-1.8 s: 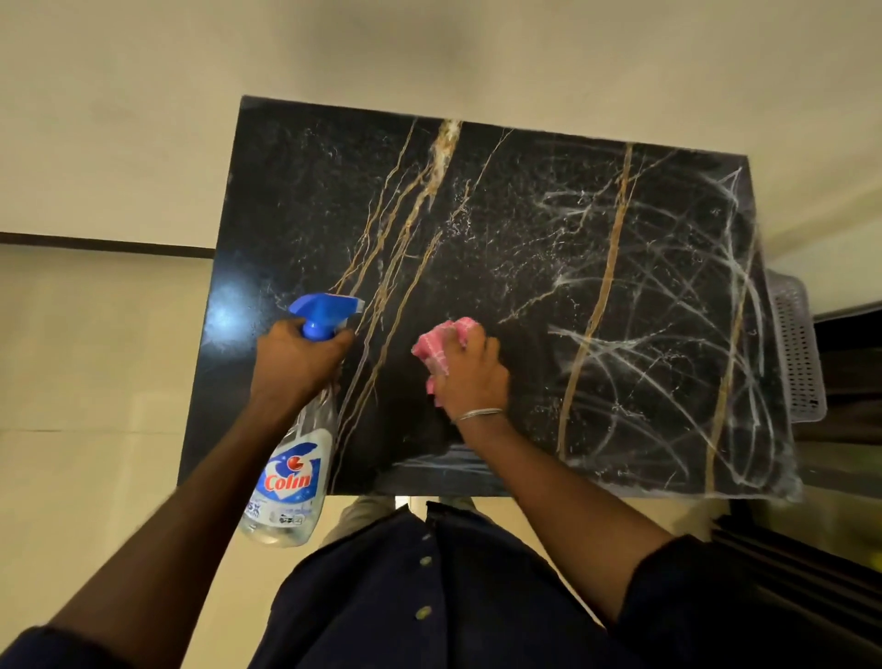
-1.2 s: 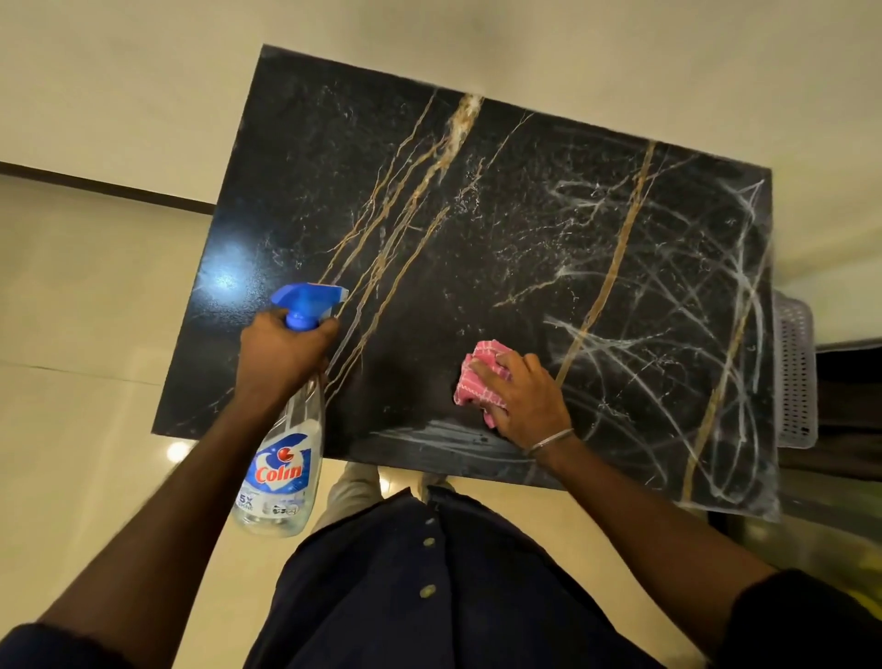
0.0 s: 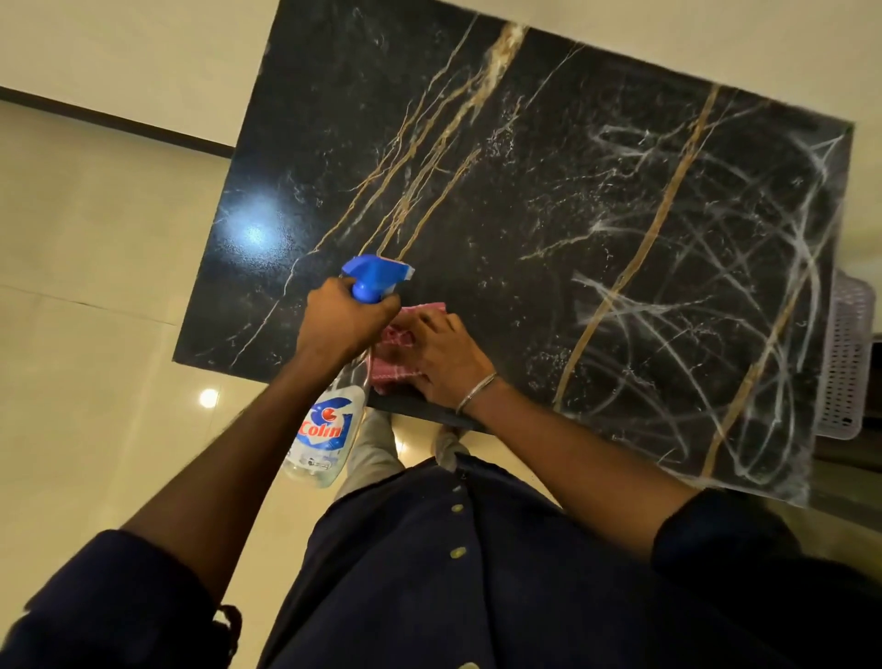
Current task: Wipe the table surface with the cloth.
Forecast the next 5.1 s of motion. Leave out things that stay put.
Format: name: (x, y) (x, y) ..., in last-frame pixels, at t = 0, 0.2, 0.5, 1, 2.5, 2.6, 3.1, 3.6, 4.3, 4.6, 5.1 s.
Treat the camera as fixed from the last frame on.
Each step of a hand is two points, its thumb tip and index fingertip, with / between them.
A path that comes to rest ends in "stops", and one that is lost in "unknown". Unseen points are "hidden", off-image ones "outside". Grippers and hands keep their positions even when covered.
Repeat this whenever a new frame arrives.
Colin spray bottle with blue trigger: (345, 378) (338, 384) (330, 380) (335, 371) (425, 326) (426, 321) (414, 313) (418, 319) (426, 311) (426, 306) (452, 307)
pink checked cloth: (404, 346) (455, 377) (406, 382) (462, 398) (529, 390) (559, 409) (558, 270) (564, 374) (584, 228) (554, 315) (616, 284)
left hand: (394, 298)/(373, 293) (382, 299)/(363, 292) (370, 295)/(351, 292) (375, 284)/(351, 278) (493, 260)/(471, 242) (495, 256)/(474, 238) (490, 245)/(464, 225) (492, 252)/(467, 232) (503, 251)/(478, 230) (504, 251)/(482, 223) (540, 260)/(523, 236)
right hand: (416, 385)/(383, 344) (464, 417)/(434, 385) (436, 423)/(392, 399) (477, 433)/(445, 413) (540, 426)/(507, 398) (565, 440)/(536, 411) (567, 306)/(536, 269) (566, 405)/(542, 367) (579, 260)/(559, 215) (554, 320)/(541, 290) (646, 275)/(615, 267)

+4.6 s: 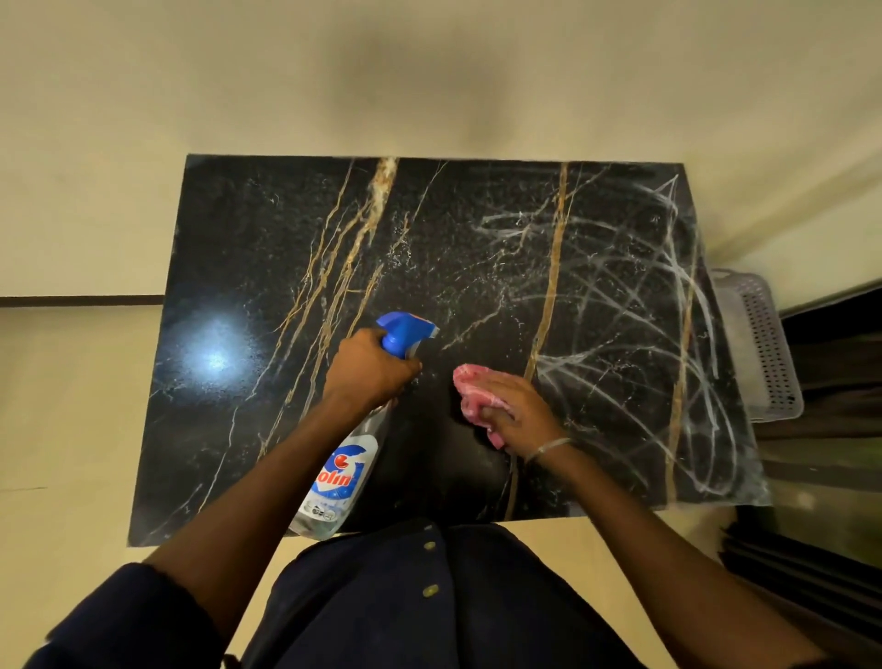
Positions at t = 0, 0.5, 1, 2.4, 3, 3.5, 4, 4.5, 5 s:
Colin spray bottle with blue trigger: (360, 430) (380, 428) (377, 423) (365, 354) (374, 350) (399, 285) (406, 292) (436, 296) (433, 296)
pink checked cloth: (481, 400) (517, 367) (506, 361) (476, 214) (455, 270) (457, 206) (547, 210) (587, 203) (514, 207)
left hand: (415, 363)/(393, 340) (445, 366)/(426, 347) (441, 359)/(423, 346) (411, 277)/(387, 273) (421, 277)/(396, 279) (442, 220)/(427, 218) (449, 230)/(432, 220) (474, 230)/(456, 228) (477, 230)/(461, 221)
right hand: (483, 404)/(463, 381) (536, 355)/(513, 350) (524, 355)/(499, 349) (456, 240)/(456, 206) (431, 303)/(428, 269) (438, 235)/(438, 205) (520, 225)/(535, 195) (570, 220)/(569, 195) (491, 235)/(491, 201)

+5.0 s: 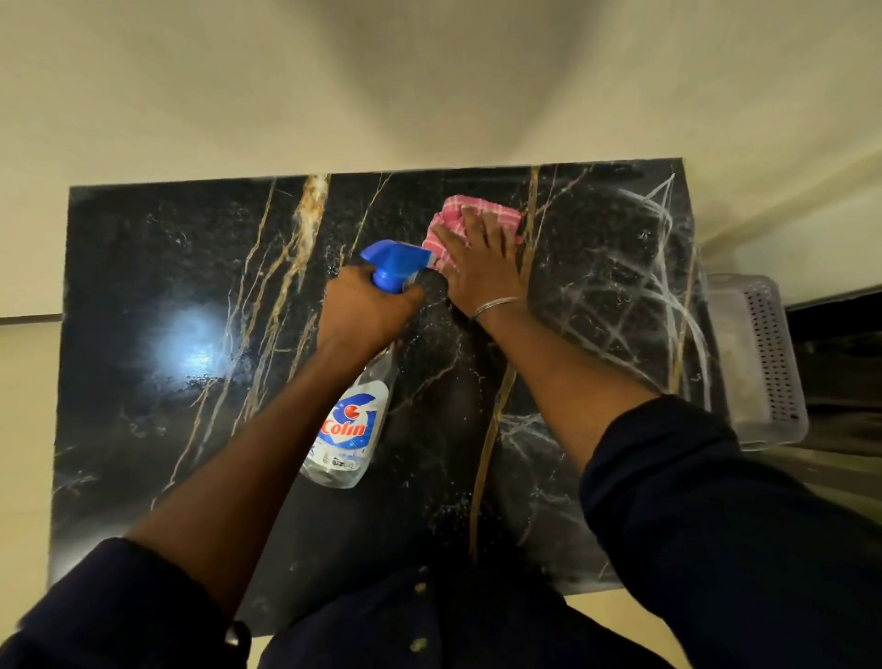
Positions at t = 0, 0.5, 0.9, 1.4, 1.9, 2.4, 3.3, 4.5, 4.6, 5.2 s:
Colin spray bottle with blue trigger: (362, 374) (346, 364) (403, 359) (434, 349) (441, 340) (449, 353) (457, 371) (447, 383) (447, 382) (440, 398)
pink checked cloth: (471, 230) (568, 225) (515, 212) (645, 189) (548, 192) (649, 202) (606, 241) (631, 267) (665, 263) (557, 307)
left hand: (412, 288)/(394, 273) (399, 280)/(379, 267) (451, 276)/(428, 268) (479, 268)/(465, 268) (486, 261)/(469, 254) (497, 272)/(479, 268) (508, 288)/(484, 277) (504, 299)/(487, 296) (503, 299)/(484, 296) (495, 314)/(472, 306)
right hand: (444, 265)/(444, 223) (542, 242)/(550, 209) (498, 240)/(494, 200) (612, 203)/(634, 171) (532, 224)/(524, 188) (619, 235)/(628, 190) (576, 273)/(580, 228) (629, 304)/(619, 255) (655, 300)/(658, 251) (558, 338)/(558, 299)

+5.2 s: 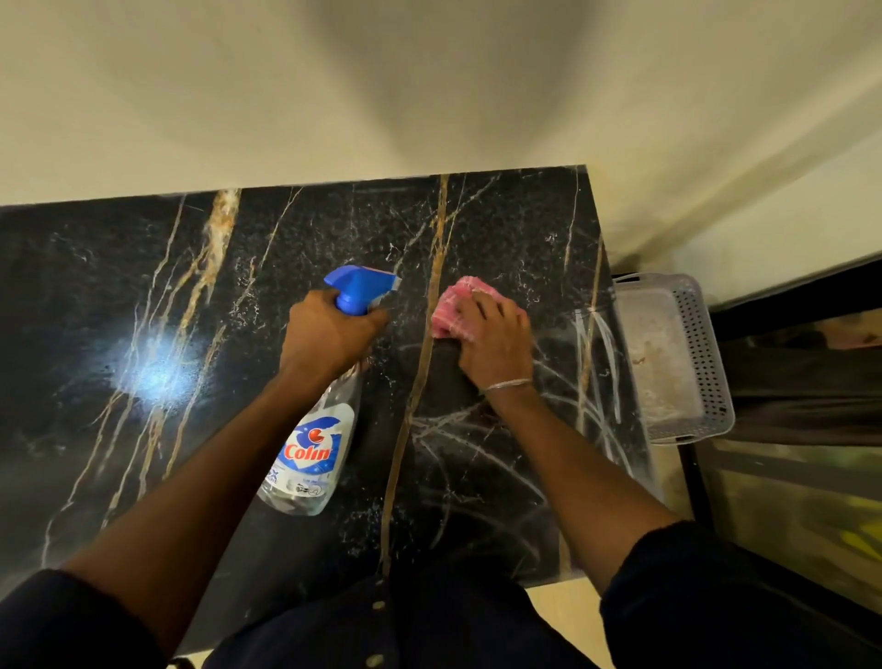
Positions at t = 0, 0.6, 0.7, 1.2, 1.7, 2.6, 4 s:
Colin spray bottle with blue trigger: (327, 397) (304, 430) (295, 430) (285, 457) (262, 471) (276, 483) (336, 520)
pink checked cloth: (464, 308) (418, 351) (449, 347) (433, 381) (515, 374) (506, 410) (522, 466)
left hand: (380, 313)/(362, 306) (362, 342)/(344, 335) (355, 342)/(336, 331) (351, 367)/(334, 367) (332, 381)/(313, 367) (348, 400)/(330, 388) (404, 437)/(385, 425)
right hand: (466, 337)/(466, 299) (391, 374)/(401, 348) (426, 369)/(438, 341) (407, 401)/(429, 369) (502, 388)/(524, 368) (488, 415)/(515, 399) (507, 471)/(531, 453)

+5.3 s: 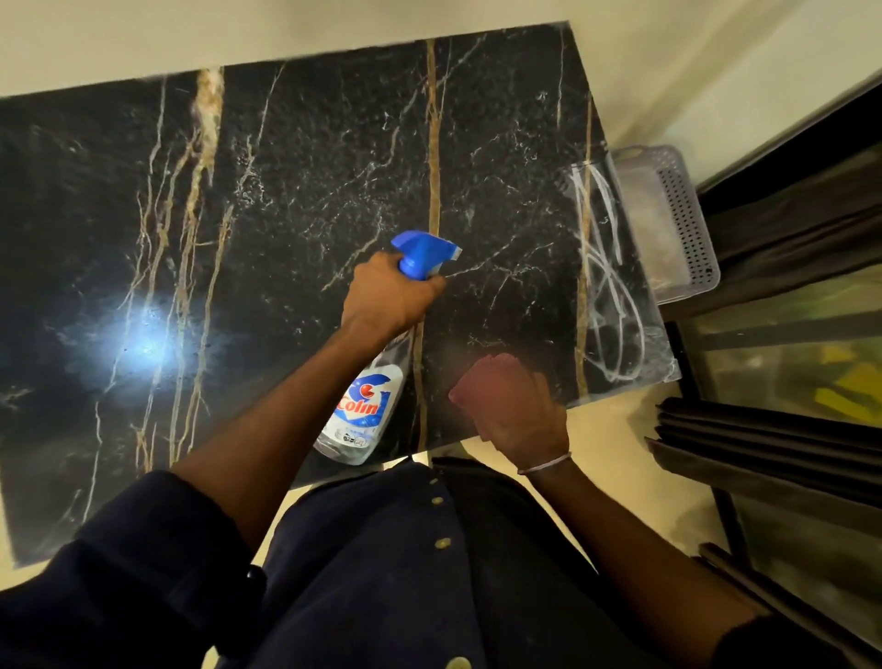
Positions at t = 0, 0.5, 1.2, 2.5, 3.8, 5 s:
Colin spray bottle with blue trigger: (382, 355) (396, 347) (427, 327) (424, 315) (416, 305) (402, 296)
pink checked cloth: (491, 389) (524, 379) (634, 348) (534, 330) (616, 246) (506, 199)
left hand: (438, 277)/(420, 267) (454, 270)/(438, 263) (494, 256)/(472, 246) (484, 237)/(459, 229) (470, 223)/(450, 213) (448, 211)/(426, 210)
right hand: (477, 404)/(491, 380) (512, 391)/(530, 368) (626, 358)/(645, 342) (526, 350)/(534, 327) (595, 251)/(621, 241) (503, 225)/(502, 192)

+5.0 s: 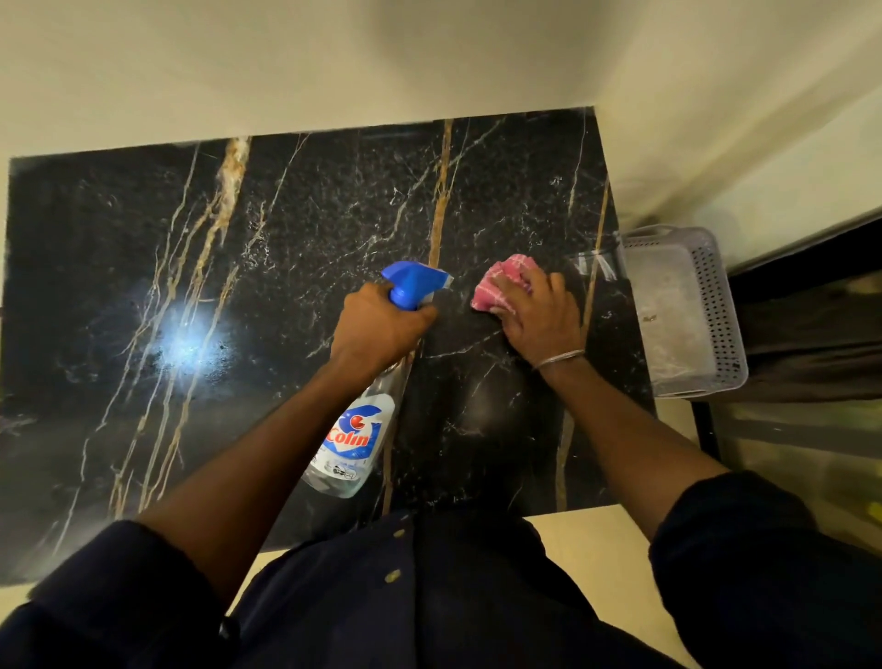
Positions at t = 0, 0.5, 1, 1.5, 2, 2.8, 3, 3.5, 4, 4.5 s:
Colin spray bottle with blue trigger: (371, 386) (359, 377) (369, 397) (362, 417) (408, 391) (441, 308) (435, 285) (429, 306) (448, 355) (435, 369)
pink checked cloth: (506, 284) (609, 238) (527, 325) (511, 342) (581, 321) (590, 198) (579, 136) (594, 191) (625, 387) (634, 441)
left hand: (428, 307)/(410, 300) (413, 294)/(398, 290) (441, 319)/(421, 310) (430, 340)/(415, 326) (493, 316)/(466, 310) (511, 238)/(483, 249) (498, 217)/(475, 223) (495, 226)/(472, 224) (523, 276)/(491, 284) (510, 293)/(485, 297)
right hand: (499, 310)/(503, 277) (600, 249)/(617, 226) (555, 315)/(517, 299) (538, 331)/(500, 308) (593, 301)/(587, 286) (547, 214)/(566, 181) (541, 151)/(556, 127) (558, 210)/(574, 181) (589, 406)/(605, 364) (594, 460)/(610, 415)

